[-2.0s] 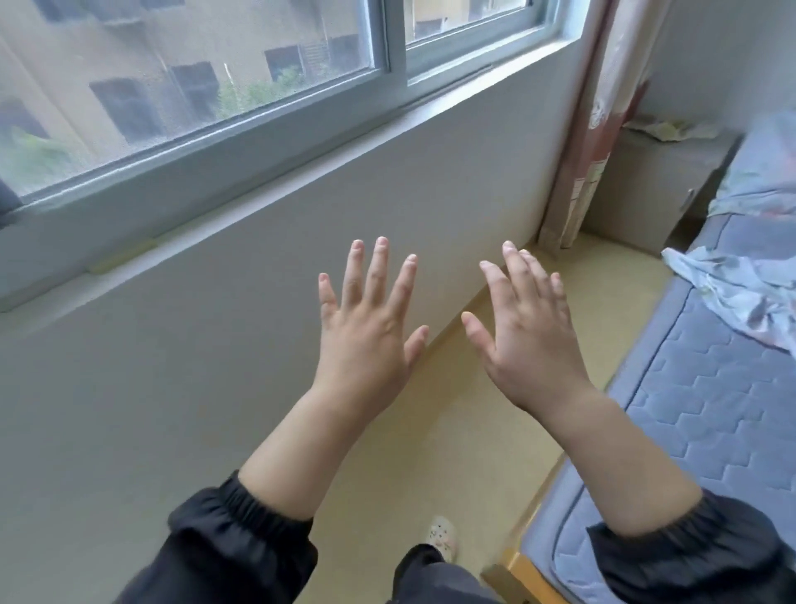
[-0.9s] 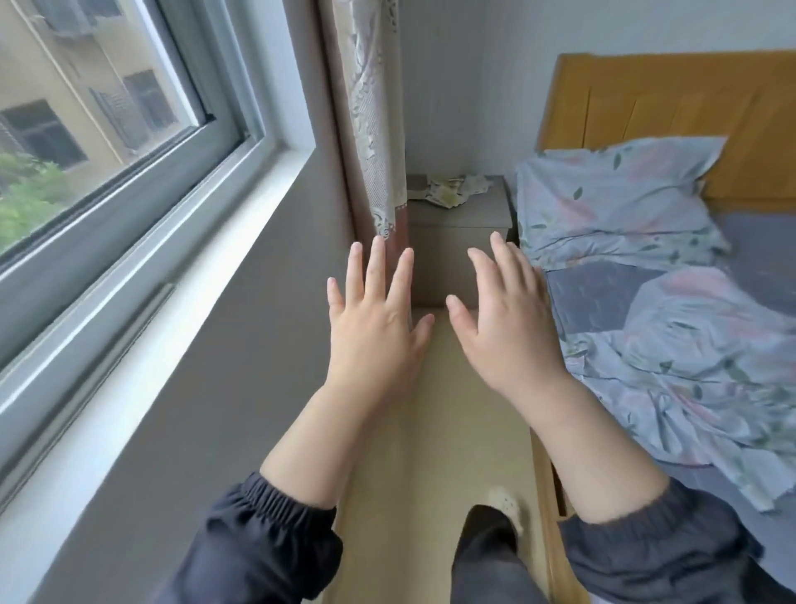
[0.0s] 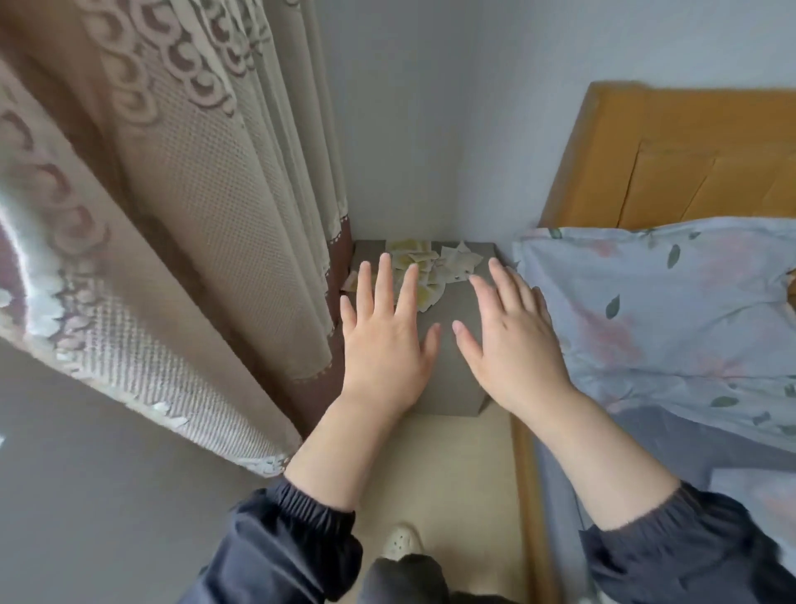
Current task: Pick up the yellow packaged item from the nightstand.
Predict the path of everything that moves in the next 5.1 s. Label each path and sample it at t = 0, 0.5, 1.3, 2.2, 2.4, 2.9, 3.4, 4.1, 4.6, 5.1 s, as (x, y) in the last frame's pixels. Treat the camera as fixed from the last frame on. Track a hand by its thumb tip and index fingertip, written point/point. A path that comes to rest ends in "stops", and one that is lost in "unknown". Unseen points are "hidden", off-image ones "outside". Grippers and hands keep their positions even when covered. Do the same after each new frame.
bunch of yellow packets: (423, 295) (423, 295) (410, 291) (403, 308) (403, 303) (408, 300) (423, 284) (414, 269) (417, 276) (411, 281)
left hand: (436, 325)/(408, 267) (421, 257)/(402, 228) (400, 304)/(396, 307) (395, 311)/(393, 307) (394, 309)/(394, 303) (401, 298)/(395, 304) (368, 289)/(372, 297) (410, 289)/(411, 278) (417, 270)/(418, 272) (410, 272)/(411, 272)
right hand: (456, 321)/(476, 276) (439, 256)/(450, 238) (423, 295)/(423, 290) (412, 294)/(417, 295) (408, 277)/(408, 295) (411, 302)/(406, 295) (419, 286)/(420, 284) (414, 267)/(410, 270) (415, 270)/(413, 265) (458, 269)/(465, 256)

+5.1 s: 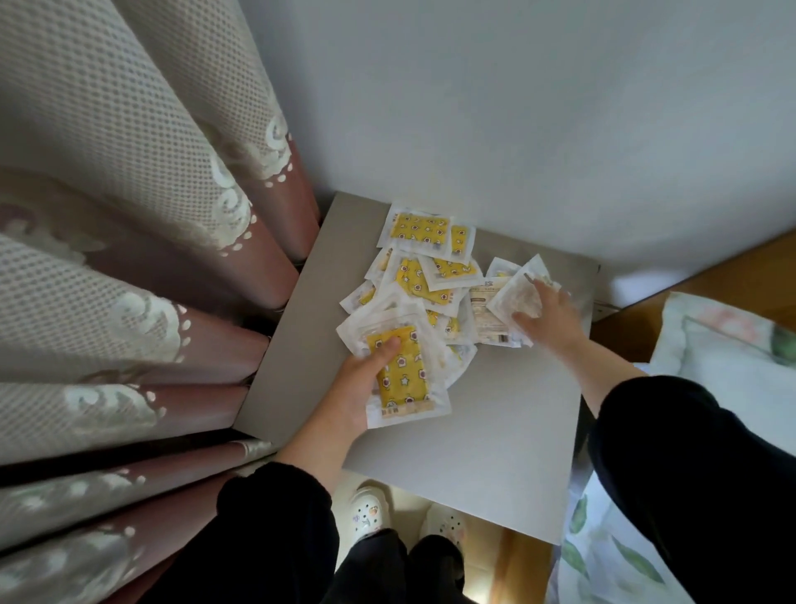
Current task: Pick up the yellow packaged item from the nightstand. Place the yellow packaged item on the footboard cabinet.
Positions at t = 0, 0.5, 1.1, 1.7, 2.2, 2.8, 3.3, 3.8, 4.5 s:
bunch of yellow packets: (399, 367) (401, 366) (391, 372) (387, 375) (382, 375) (379, 380) (392, 390) outside outside
bunch of yellow packets: (519, 299) (515, 318) (525, 335) (493, 336) (474, 335) (511, 341) (484, 389) outside outside
left hand: (402, 341)/(407, 337) (410, 360)/(409, 346) (400, 363)/(401, 349) (397, 365)/(397, 352) (390, 364)/(391, 350) (388, 369)/(390, 355) (407, 381)/(402, 370) outside/(337, 584) outside
right hand: (513, 313)/(535, 282) (518, 333)/(528, 303) (523, 336)/(537, 343) (480, 325)/(538, 320) (465, 323)/(482, 313) (505, 338)/(505, 325) (481, 382)/(491, 367) outside outside

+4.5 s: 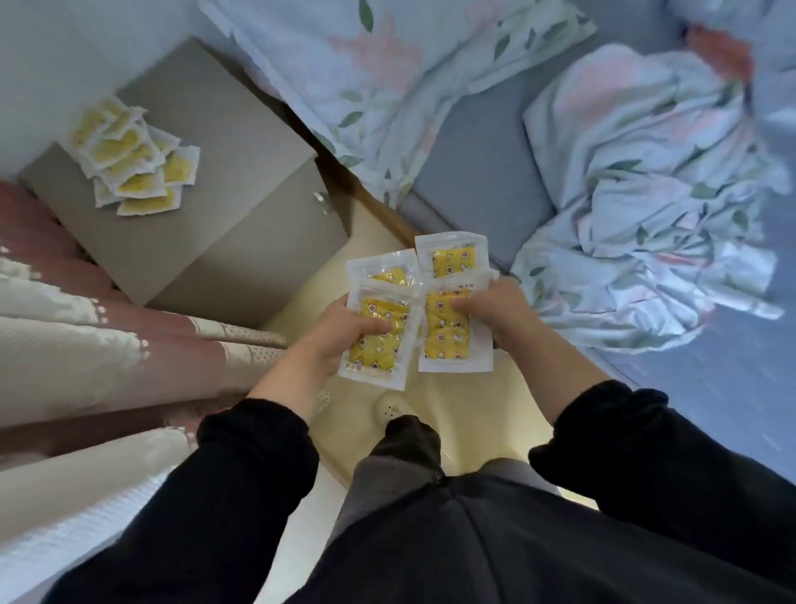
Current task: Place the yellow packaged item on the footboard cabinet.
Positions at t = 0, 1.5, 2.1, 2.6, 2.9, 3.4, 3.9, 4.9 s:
bunch of yellow packets: (379, 326) outside outside outside outside outside outside outside
bunch of yellow packets: (451, 311) outside outside outside outside outside outside outside
left hand: (394, 330)/(391, 306) outside outside outside outside outside outside outside
right hand: (451, 306)/(459, 291) outside outside outside outside outside outside outside

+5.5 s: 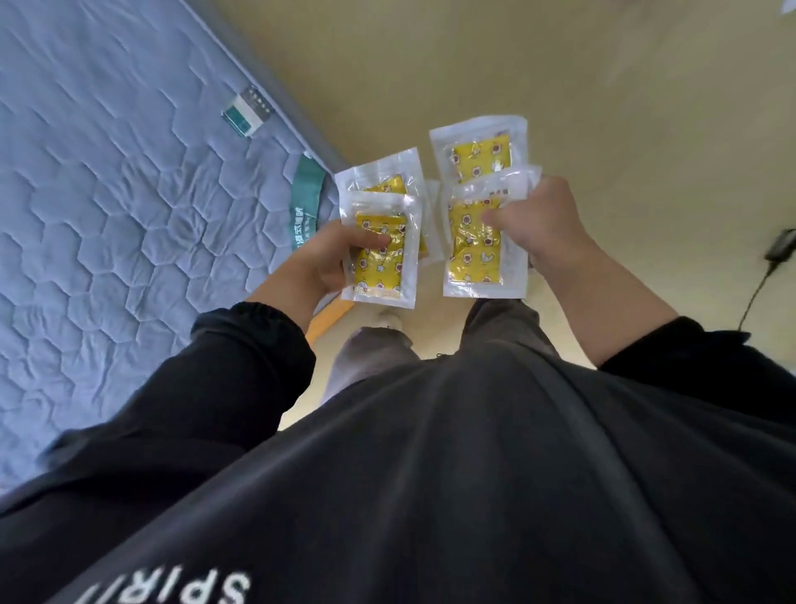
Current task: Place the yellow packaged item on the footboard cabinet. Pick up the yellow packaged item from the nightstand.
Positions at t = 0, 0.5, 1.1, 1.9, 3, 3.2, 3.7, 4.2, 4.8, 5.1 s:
bunch of yellow packets: (381, 243) (372, 120) outside outside outside outside outside outside stops
bunch of yellow packets: (480, 222) (450, 38) outside outside outside outside outside outside stops
left hand: (388, 248)/(398, 227) (378, 89)/(378, 67) outside outside outside outside outside outside outside outside
right hand: (481, 216)/(487, 202) outside outside outside outside outside outside outside outside outside

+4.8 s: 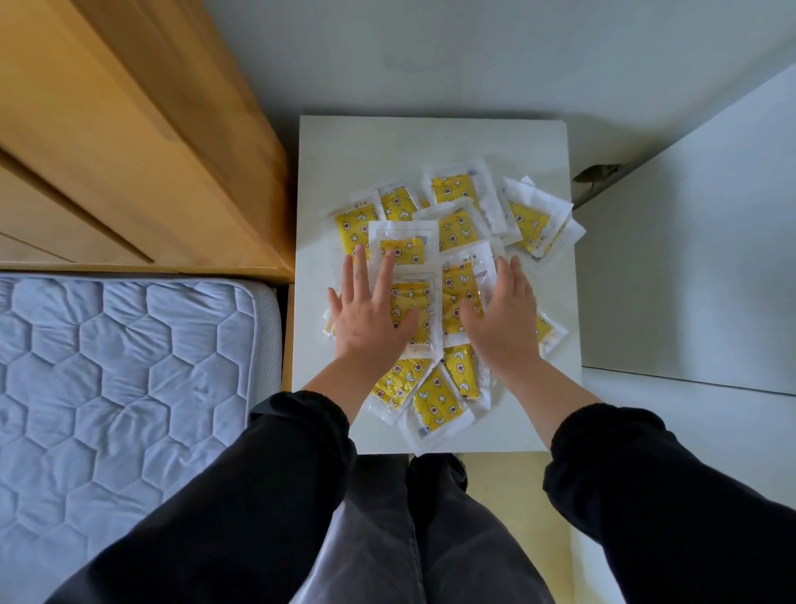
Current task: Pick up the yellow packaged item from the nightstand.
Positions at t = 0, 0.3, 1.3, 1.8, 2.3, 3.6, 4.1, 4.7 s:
left hand: (416, 304)/(385, 246) (424, 287)/(389, 227) unknown
right hand: (464, 296)/(503, 256) (455, 291)/(493, 242) unknown

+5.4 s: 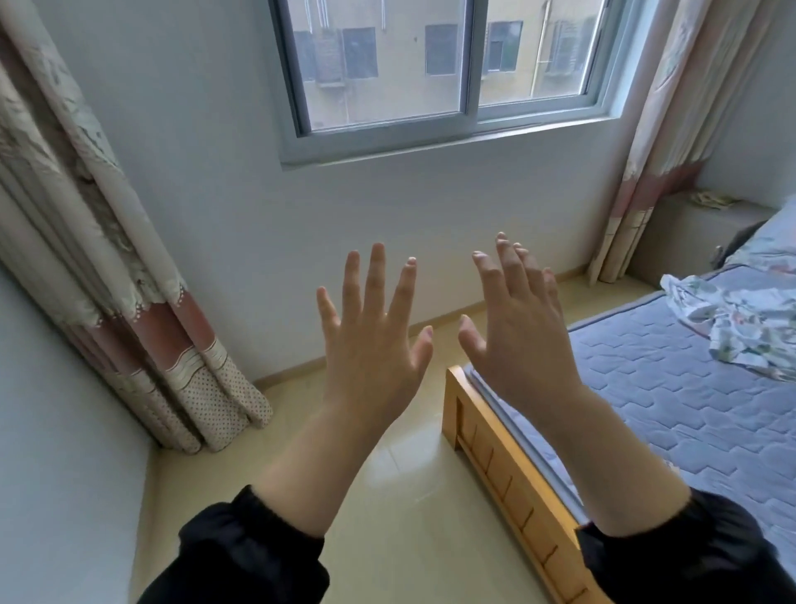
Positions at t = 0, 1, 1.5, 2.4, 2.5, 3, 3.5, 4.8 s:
left hand: (430, 327)/(407, 265) (429, 144)/(430, 119) (509, 119)/(511, 98) (691, 118)/(697, 99) (709, 117)/(714, 102) (734, 124)/(734, 115) (732, 150)/(727, 144) (705, 201)/(686, 199)
right hand: (463, 322)/(480, 257) (443, 135)/(460, 124) (523, 119)/(539, 114) (704, 105)/(723, 103) (722, 106)/(739, 105) (747, 127)/(760, 122) (746, 150)/(757, 150) (728, 193)/(731, 194)

